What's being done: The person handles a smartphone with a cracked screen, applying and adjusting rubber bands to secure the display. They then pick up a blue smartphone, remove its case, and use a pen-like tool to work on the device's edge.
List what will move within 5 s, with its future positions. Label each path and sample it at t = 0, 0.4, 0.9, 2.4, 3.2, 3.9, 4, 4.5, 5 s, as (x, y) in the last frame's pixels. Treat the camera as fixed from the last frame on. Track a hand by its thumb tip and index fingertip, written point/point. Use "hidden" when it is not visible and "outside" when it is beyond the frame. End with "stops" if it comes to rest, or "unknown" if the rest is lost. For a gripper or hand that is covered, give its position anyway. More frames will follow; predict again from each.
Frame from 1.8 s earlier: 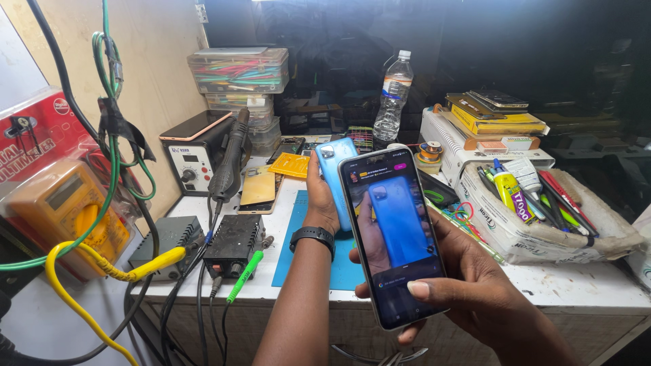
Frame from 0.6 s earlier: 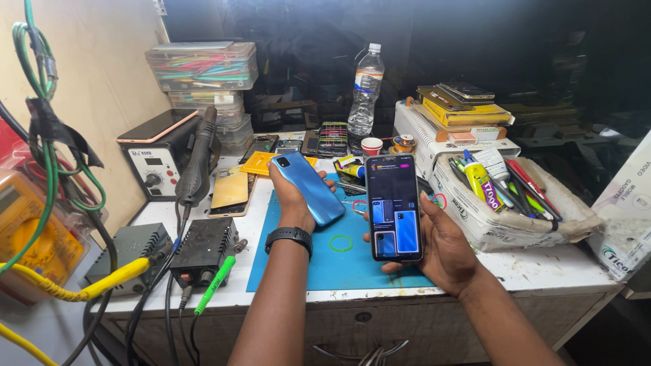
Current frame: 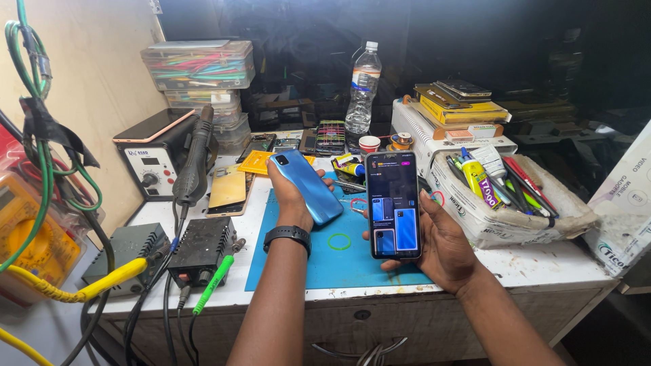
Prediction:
blue smartphone: (306, 187) (305, 186) (310, 184) (302, 173) (312, 176) (305, 175) (304, 177) (302, 173) (339, 152)
black smartphone in clear case: (393, 205) (403, 199) (532, 161) (531, 179) stops
grey and copper pen-like tool: hidden hidden (380, 216) (380, 216) (380, 216) (380, 216) (380, 216) (388, 153) (392, 145)
left hand: (264, 162)/(309, 162) (267, 161)/(309, 162) (272, 161)/(315, 158) (301, 151)/(297, 149) (315, 154)/(287, 162) (309, 157)/(270, 159) (306, 155)/(267, 162) (300, 152)/(269, 161) (333, 148)/(288, 132)
right hand: (426, 190)/(379, 195) (441, 185)/(387, 189) (532, 153)/(565, 147) (329, 200)/(327, 154) (339, 179)/(336, 162) (374, 147)/(370, 148) (371, 183)/(375, 180) (383, 163)/(379, 152) (356, 150)/(359, 155)

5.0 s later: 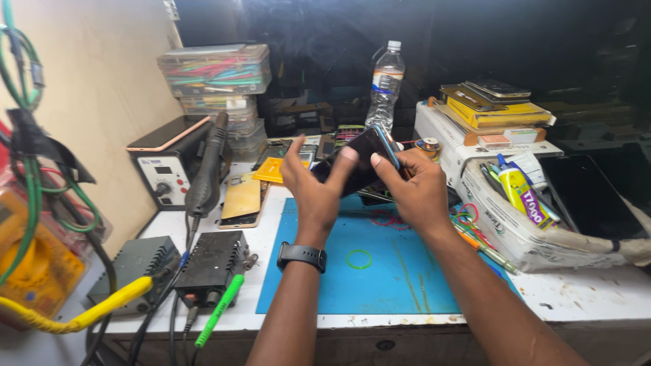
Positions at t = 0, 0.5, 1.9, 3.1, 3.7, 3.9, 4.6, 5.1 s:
blue smartphone: (358, 163) (363, 169) (356, 169) (352, 169) (351, 170) (371, 179) (363, 174) (355, 173)
grey and copper pen-like tool: (418, 155) (422, 147) (415, 158) (396, 171) (388, 174) (410, 153) (418, 160) (407, 169)
left hand: (351, 158)/(302, 139) (378, 196)/(350, 146) (369, 193)/(340, 156) (369, 193)/(339, 158) (370, 192)/(339, 160) (377, 200)/(349, 160) (372, 199)/(343, 161) (370, 195)/(340, 161)
right hand: (377, 161)/(380, 165) (411, 146)/(410, 127) (394, 156)/(400, 154) (375, 163)/(389, 163) (368, 164)/(384, 165) (392, 142)/(400, 147) (398, 153)/(409, 155) (382, 162)/(391, 163)

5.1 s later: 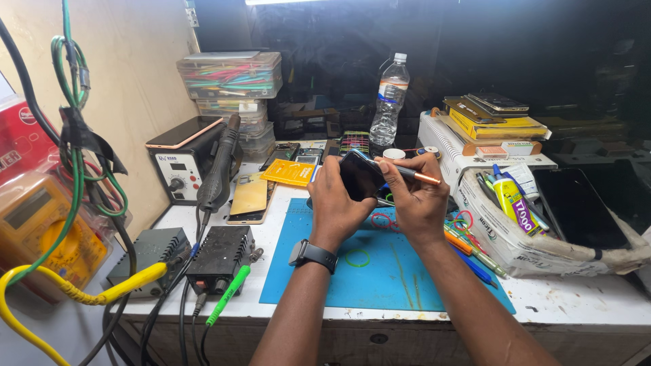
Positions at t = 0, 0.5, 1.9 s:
grey and copper pen-like tool: (408, 173) (401, 174) (384, 175)
right hand: (386, 166)/(394, 167) (378, 166)/(390, 166) (365, 161)/(376, 163)

